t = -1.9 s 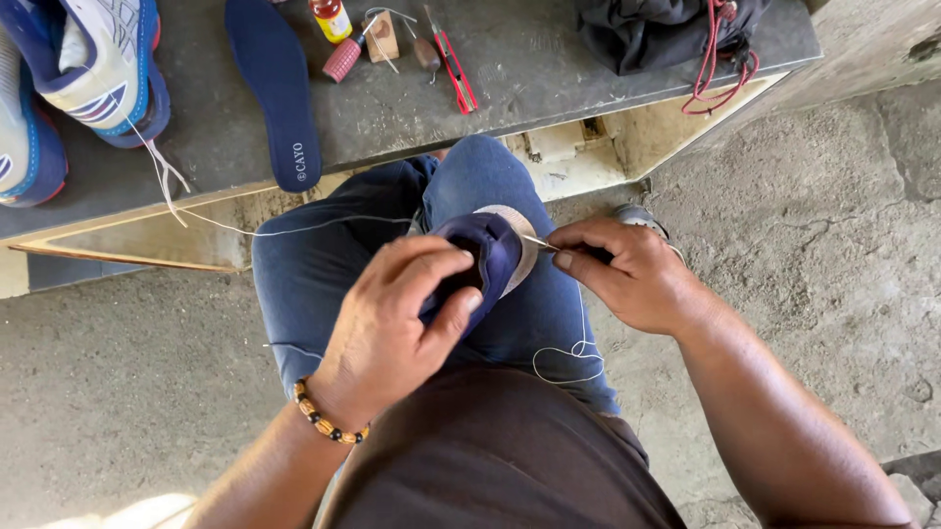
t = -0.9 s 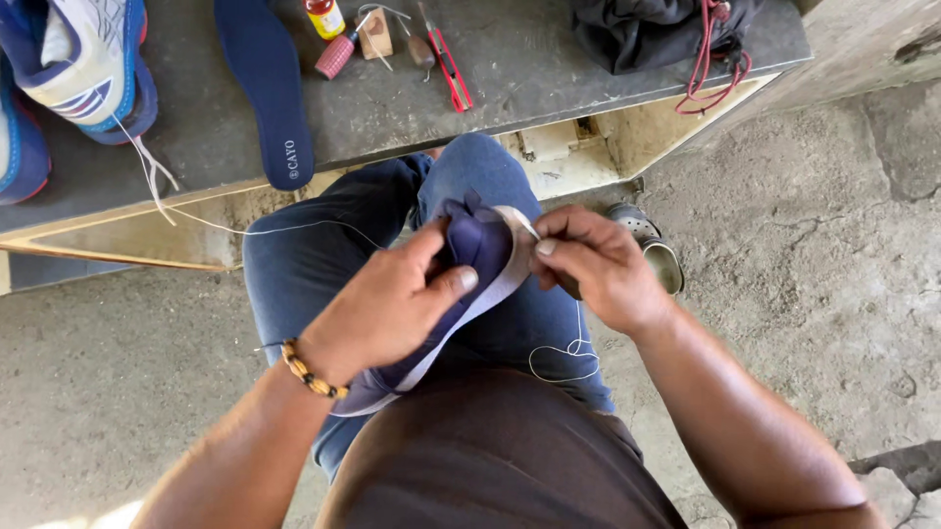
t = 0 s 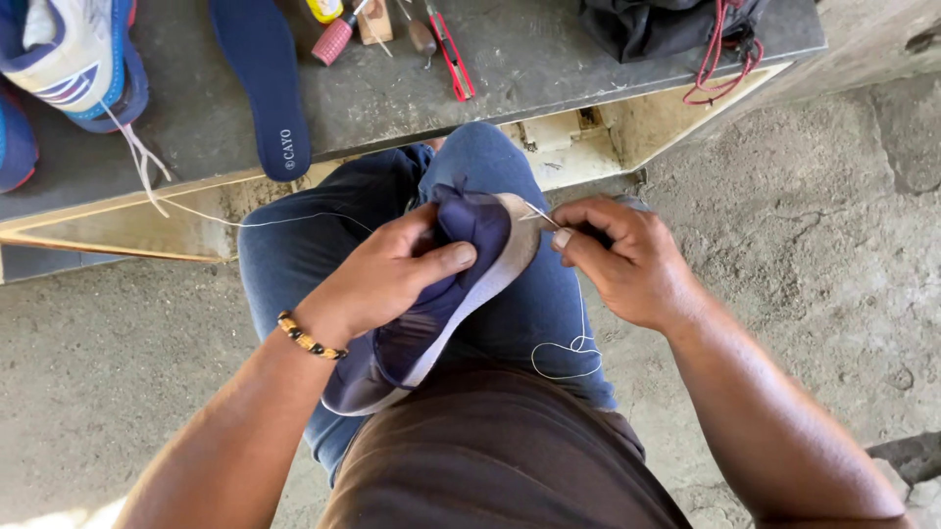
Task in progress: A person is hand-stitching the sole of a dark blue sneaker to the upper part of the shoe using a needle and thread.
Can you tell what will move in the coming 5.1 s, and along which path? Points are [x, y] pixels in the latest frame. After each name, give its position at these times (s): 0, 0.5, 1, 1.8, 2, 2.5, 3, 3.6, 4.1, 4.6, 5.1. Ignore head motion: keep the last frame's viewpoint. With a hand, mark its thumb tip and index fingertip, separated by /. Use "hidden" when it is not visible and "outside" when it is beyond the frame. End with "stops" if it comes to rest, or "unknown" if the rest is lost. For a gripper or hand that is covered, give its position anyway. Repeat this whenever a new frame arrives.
stitching awl with brown handle: [575, 235] [575, 245] [573, 224] [579, 255] [576, 263] [565, 263] [592, 239] [572, 263] [562, 224] stops
left hand: [480, 243]/[480, 214] [486, 267]/[466, 258] [483, 266]/[437, 279] [489, 272]/[441, 281] [491, 270]/[442, 277] [487, 268]/[440, 276] [489, 274]/[442, 281] [488, 272]/[444, 280] [487, 272]/[449, 279] [485, 252]/[451, 266] [468, 250]/[443, 266]
right hand: [557, 235]/[547, 226] [560, 247]/[545, 235] [560, 219]/[549, 207] [566, 257]/[555, 246] [564, 263]/[551, 253] [553, 270]/[539, 259] [595, 236]/[571, 219] [556, 237]/[538, 240] [557, 220]/[546, 212] [530, 236]/[532, 227] [557, 238]/[544, 238]

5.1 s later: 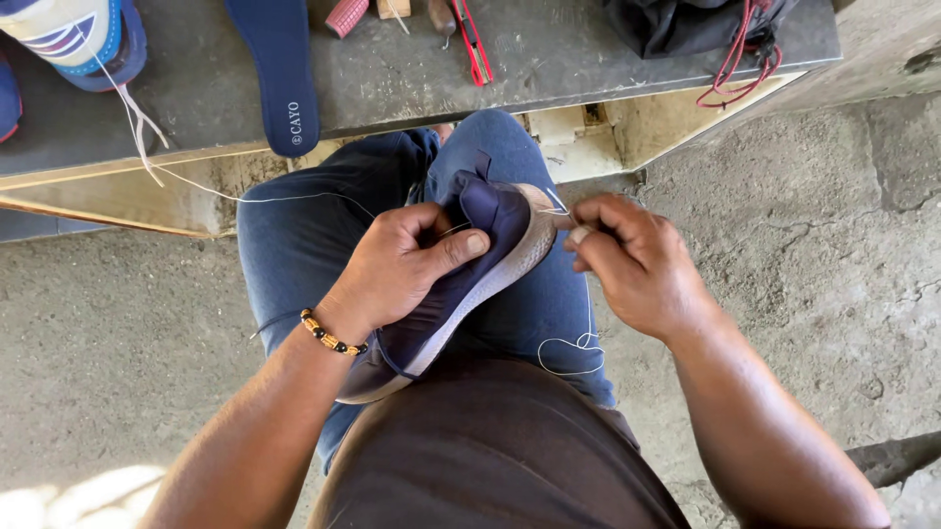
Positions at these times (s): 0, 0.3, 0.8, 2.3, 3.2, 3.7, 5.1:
stitching awl with brown handle: [579, 225] [586, 246] [593, 275] [590, 246] [603, 257] [604, 257] [599, 218]
right hand: [575, 233]/[562, 232] [583, 250]/[565, 232] [582, 275]/[560, 270] [594, 258]/[567, 241] [587, 259]/[567, 230] [596, 255]/[572, 233] [597, 215]/[580, 201]

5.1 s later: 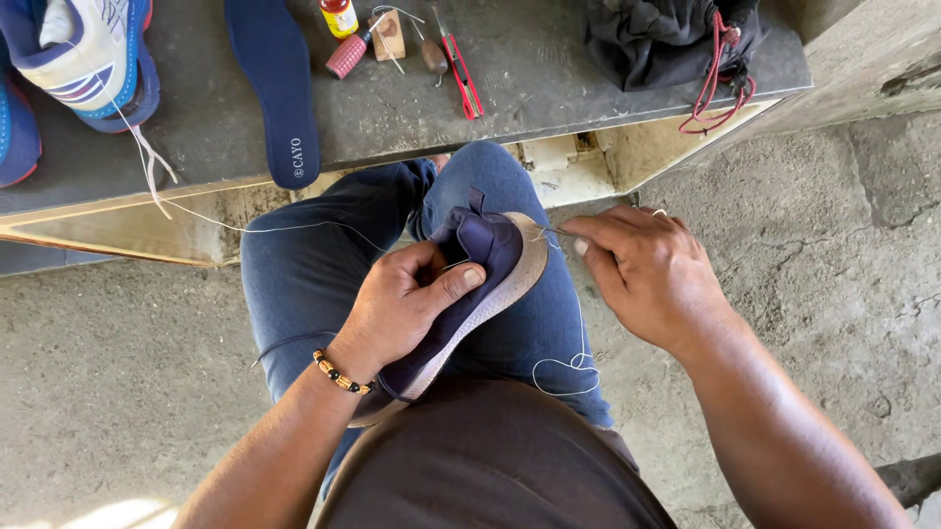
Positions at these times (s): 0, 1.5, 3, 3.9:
dark blue sneaker: [447, 319] [449, 317] [474, 304] [475, 305]
stitching awl with brown handle: [582, 240] [597, 263] [615, 276] [614, 280]
left hand: [481, 269]/[450, 286] [477, 270]/[449, 287] [530, 243]/[491, 264] [514, 249]/[486, 267]
right hand: [580, 237]/[563, 224] [588, 265]/[570, 252] [603, 277]/[586, 257] [611, 284]/[595, 272]

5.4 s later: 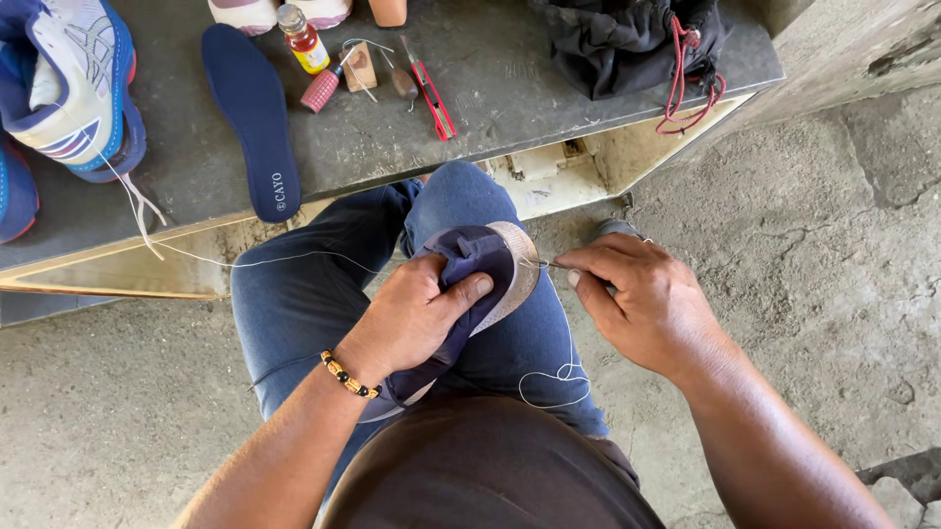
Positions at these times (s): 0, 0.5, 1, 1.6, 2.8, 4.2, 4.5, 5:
dark blue sneaker: [451, 326] [452, 326] [451, 326] [450, 325] [437, 304] [357, 414] [357, 414] [442, 308]
stitching awl with brown handle: [584, 272] [583, 276] [582, 277] [580, 277] [723, 290] [776, 364] [852, 310] [557, 260]
white stitching thread: [570, 359] [571, 358] [570, 359] [571, 358] [548, 257] [572, 322] [530, 397] [562, 373]
left hand: [491, 268]/[462, 289] [487, 269]/[466, 285] [490, 269]/[469, 285] [491, 267]/[472, 281] [463, 255]/[451, 255] [539, 219]/[560, 153] [487, 414]/[527, 343] [443, 281]/[437, 267]
right hand: [571, 273]/[559, 260] [569, 277]/[556, 268] [567, 279]/[558, 268] [567, 279]/[556, 269] [744, 304]/[741, 270] [788, 320]/[729, 298] [774, 316]/[749, 238] [536, 265]/[541, 275]

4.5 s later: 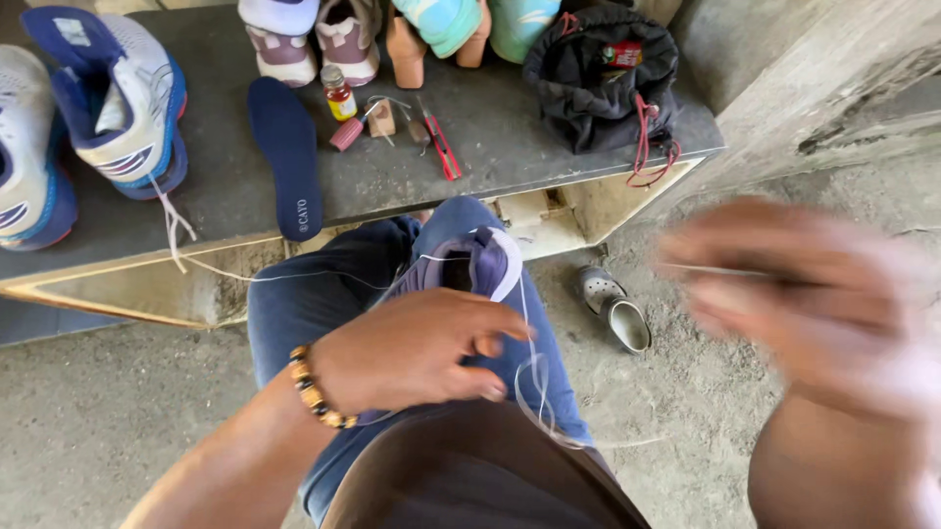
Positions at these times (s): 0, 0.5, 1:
dark blue sneaker: [448, 287] [456, 313] [451, 323]
stitching awl with brown handle: [757, 276] [547, 284] [553, 257]
white stitching thread: [535, 367] [552, 384] [544, 350]
left hand: [496, 393]/[528, 336] [450, 297]/[444, 287] [464, 291]/[469, 282]
right hand: [711, 288]/[689, 230] [530, 287]/[533, 298] [532, 256]/[536, 243]

